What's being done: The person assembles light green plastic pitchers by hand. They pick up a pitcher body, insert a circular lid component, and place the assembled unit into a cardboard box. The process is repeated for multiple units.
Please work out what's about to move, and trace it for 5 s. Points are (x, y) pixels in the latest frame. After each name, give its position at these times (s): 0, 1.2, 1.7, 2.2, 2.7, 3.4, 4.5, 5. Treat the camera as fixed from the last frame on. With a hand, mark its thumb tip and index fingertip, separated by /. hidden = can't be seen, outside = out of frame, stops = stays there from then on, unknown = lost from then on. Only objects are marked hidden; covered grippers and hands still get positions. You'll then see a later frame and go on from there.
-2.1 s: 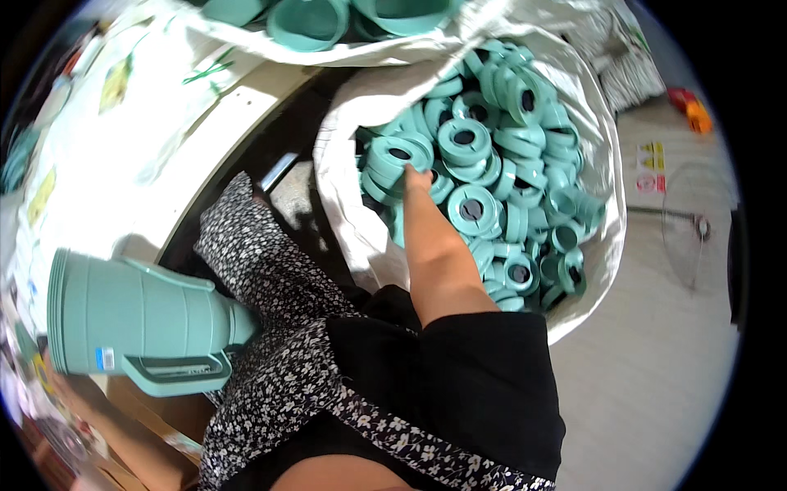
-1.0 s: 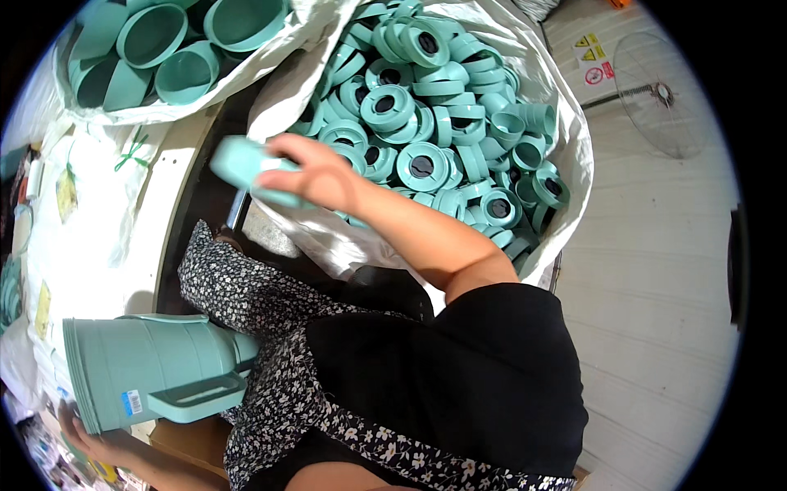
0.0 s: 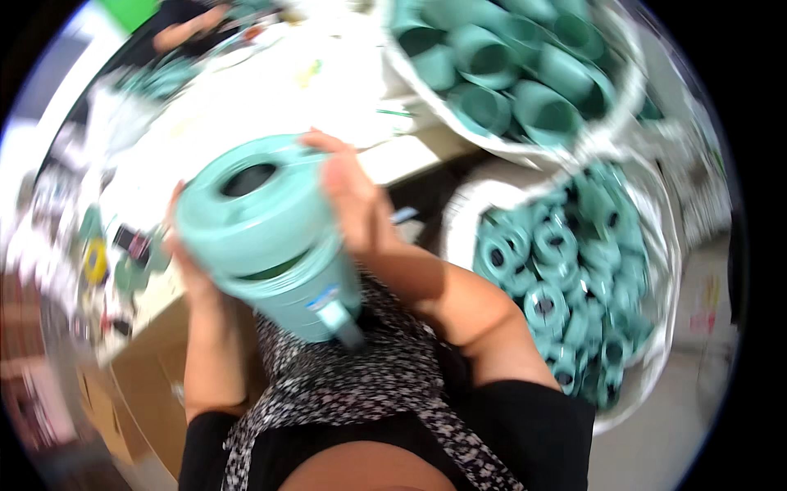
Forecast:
light green pitcher body: (293, 276) (266, 304) (322, 261) (339, 274) (343, 287) (327, 293) (290, 298) (320, 286)
round green lid with black center: (256, 199) (269, 205) (358, 184) (409, 213) (422, 215) (392, 250) (341, 270) (380, 255)
clear plastic bag: hidden hidden hidden hidden hidden (275, 162) (232, 217) (247, 145)
left hand: (157, 237)/(183, 184) (277, 268)/(223, 232) (224, 229)/(222, 205) (269, 174)/(269, 167) (261, 162)/(266, 165) (271, 165)/(266, 163) (205, 225)/(214, 229) (249, 177)/(255, 177)
right hand: (323, 168)/(305, 143) (298, 253)/(276, 203) (435, 180)/(406, 181) (476, 186)/(457, 214) (495, 202)/(448, 202) (463, 238)/(436, 254) (424, 254)/(404, 266) (263, 171)/(267, 173)

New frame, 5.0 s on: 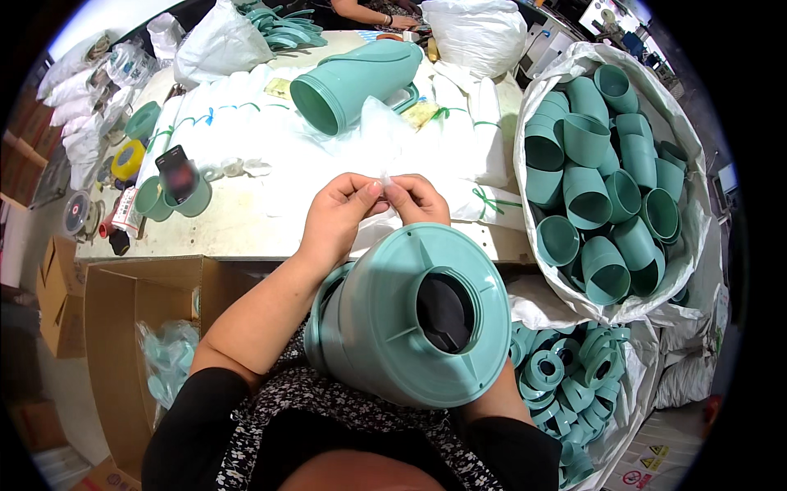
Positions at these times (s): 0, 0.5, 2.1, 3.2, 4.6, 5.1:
light green pitcher body: (381, 317) (379, 324) (143, 367) hidden hidden hidden
clear plastic bag: (387, 153) (358, 159) (150, 376) hidden hidden hidden
bundle of plastic bags tied with green ribbon: (453, 123) (453, 123) (453, 123) (443, 125) (303, 213) (303, 213)
small yellowish block: (421, 114) (421, 114) (421, 114) (421, 114) (402, 131) (419, 115)
left hand: (375, 184)/(377, 187) (383, 188)/(380, 184) (99, 389)/(96, 379) (185, 320)/(184, 313) (300, 227)/(299, 223) (301, 226)/(299, 220)
right hand: (387, 186)/(386, 189) (401, 186)/(397, 184) (338, 345)/(330, 332) (446, 160)/(472, 139) (417, 135)/(403, 115) (422, 133)/(425, 118)

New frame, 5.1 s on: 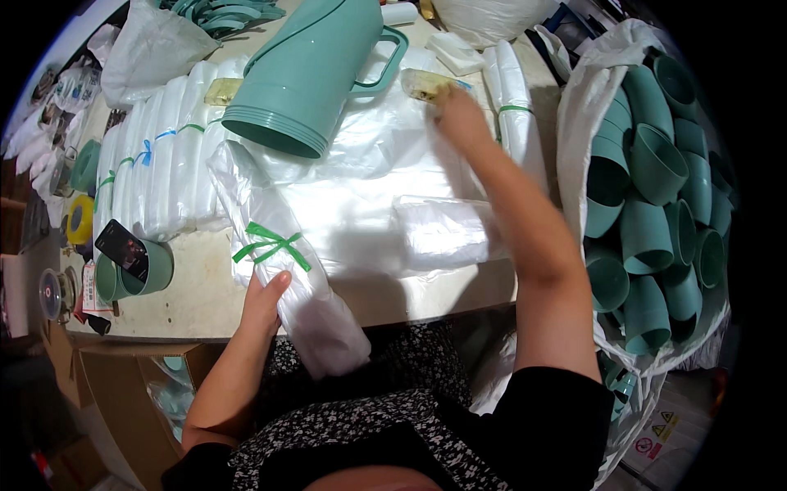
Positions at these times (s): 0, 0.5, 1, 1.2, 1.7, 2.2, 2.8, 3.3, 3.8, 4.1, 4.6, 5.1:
light green pitcher body: (307, 71) (307, 71) (307, 71) (296, 69) (359, 424) (344, 411) (334, 342) (333, 328) (333, 323) (333, 321) (334, 316) (372, 361)
bundle of plastic bags tied with green ribbon: (285, 258) (305, 291) (483, 108) (483, 104) (503, 117) stops
left hand: (286, 273)/(285, 249) (316, 348)/(305, 260) (287, 156)/(272, 154) (291, 112)/(290, 110) (225, 392)/(253, 375) (252, 409)/(242, 387) (221, 364)/(237, 335) (224, 359)/(243, 335) unknown
right hand: (438, 111)/(441, 91) (370, 368)/(382, 300) (500, 159)/(509, 131) (495, 164)/(499, 134) (545, 345)/(543, 317) (428, 381)/(422, 363) (591, 383)/(597, 370) (472, 403)/(466, 399) (476, 419)/(476, 416) (457, 449)/(459, 452) (535, 393)/(533, 392) (657, 303)/(670, 285)

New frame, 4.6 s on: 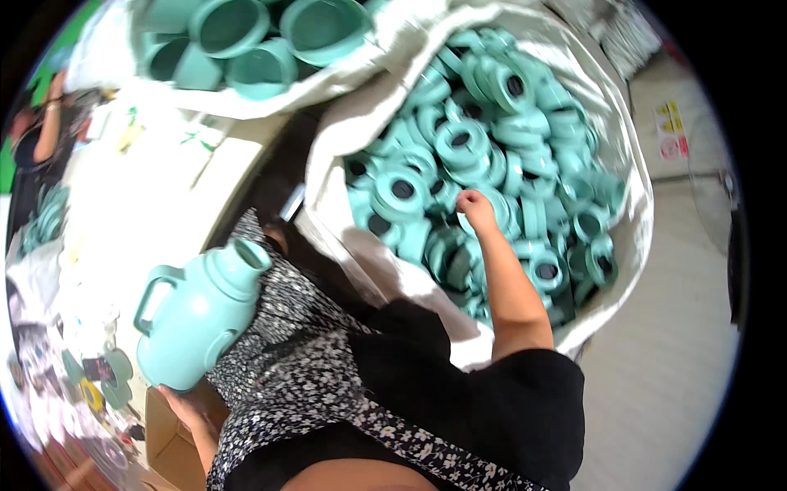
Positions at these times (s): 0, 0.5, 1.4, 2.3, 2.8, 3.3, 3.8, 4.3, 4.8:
light green pitcher body: (199, 317) (200, 319) (179, 380) (160, 360) (150, 336) (124, 344) (129, 379) (157, 402) (166, 373)
light green cup cap: hidden (333, 26) (209, 303) (258, 345) (263, 335) (211, 361) (192, 417) hidden hidden
round green lid with black center: hidden hidden hidden hidden (392, 195) (392, 195) (394, 183) (155, 198) (102, 300)
left hand: (158, 388)/(168, 373) (166, 377)/(174, 361) (119, 436)/(118, 420) (95, 414)/(92, 401) (63, 379)/(61, 370) (27, 407)/(23, 394) (76, 367)/(86, 360) (105, 413)/(67, 318) (72, 392)/(67, 328)
right hand: (456, 197)/(455, 200) (353, 3)/outside (218, 278)/(202, 269) (337, 130)/(336, 119) (423, 217)/(424, 209) (409, 220)/(410, 215) (406, 210)/(402, 189) (162, 151)/(169, 165) (90, 219)/(90, 232)

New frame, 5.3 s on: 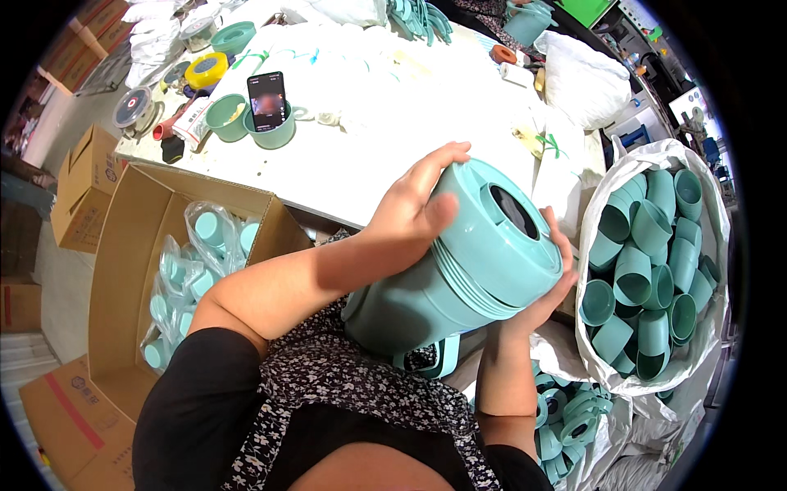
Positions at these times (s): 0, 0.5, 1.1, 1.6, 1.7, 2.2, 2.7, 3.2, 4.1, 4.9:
light green pitcher body: (421, 288) (399, 314) (449, 317) (442, 338) (441, 335) (445, 334) (437, 334) (435, 331) (438, 255) (164, 269)
round green lid with black center: (502, 231) (477, 248) (527, 313) (528, 341) (528, 333) (529, 334) (518, 338) (516, 339) (491, 171) (170, 205)
clear plastic bag: hidden hidden hidden hidden hidden (445, 178) (418, 184) (439, 195) (439, 228) (169, 283)
left hand: (462, 203)/(463, 147) (437, 315)/(466, 248) (393, 234)/(393, 199) (405, 318)/(431, 275) (404, 312)/(429, 270) (404, 314)/(428, 275) (444, 231)/(442, 220) (456, 213)/(451, 210) (346, 288)/(343, 267) (109, 285)/(105, 276)
right hand: (568, 265)/(556, 226) (454, 339)/(519, 285) (582, 355)/(555, 359) (454, 209)/(452, 199) (446, 203)/(447, 197) (468, 188)/(459, 202) (462, 214)/(447, 226) (475, 216)/(461, 217) (404, 370)/(405, 354) (401, 322)/(401, 314)

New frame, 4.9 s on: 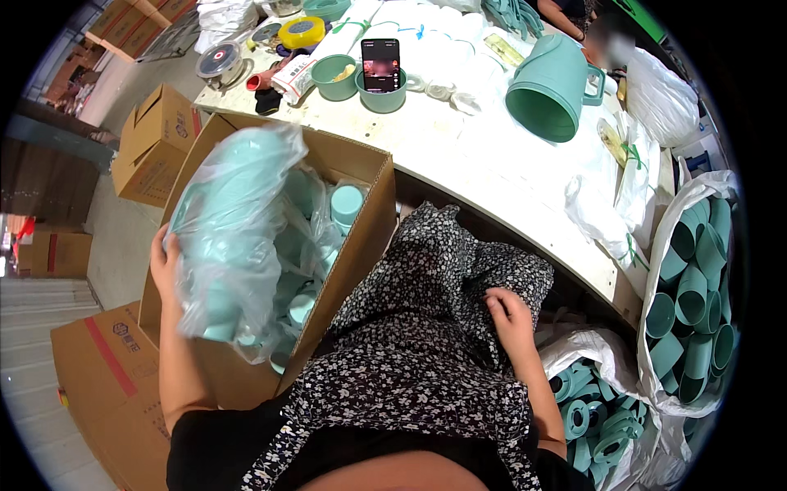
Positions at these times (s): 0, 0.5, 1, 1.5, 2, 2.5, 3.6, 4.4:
light green pitcher body: (234, 227) (226, 207) (232, 194) (232, 194) (232, 194) (232, 194) (232, 194) hidden
light green cup cap: (219, 319) (206, 213) (209, 195) (209, 195) (209, 195) (209, 195) (209, 195) hidden
clear plastic bag: (236, 243) (219, 216) (232, 203) (232, 203) (232, 203) (232, 203) (232, 203) hidden
large cardboard box: (271, 252) (271, 252) (271, 252) (245, 259) (216, 247) (245, 247) (225, 225) (217, 244)
left hand: (176, 235)/(171, 225) (268, 179)/(269, 171) (214, 331)/(200, 324) (212, 378)/(211, 384) (236, 310)/(218, 305) (266, 326)/(245, 308) (265, 274)/(257, 254) (281, 246)/(262, 235)
right hand: (491, 301)/(491, 292) (506, 316)/(508, 308) (469, 273)/(466, 266) (455, 252)/(453, 246) (344, 256)/(339, 249) (192, 218)/(179, 218) (244, 192)/(228, 186) (163, 163)/(154, 158)

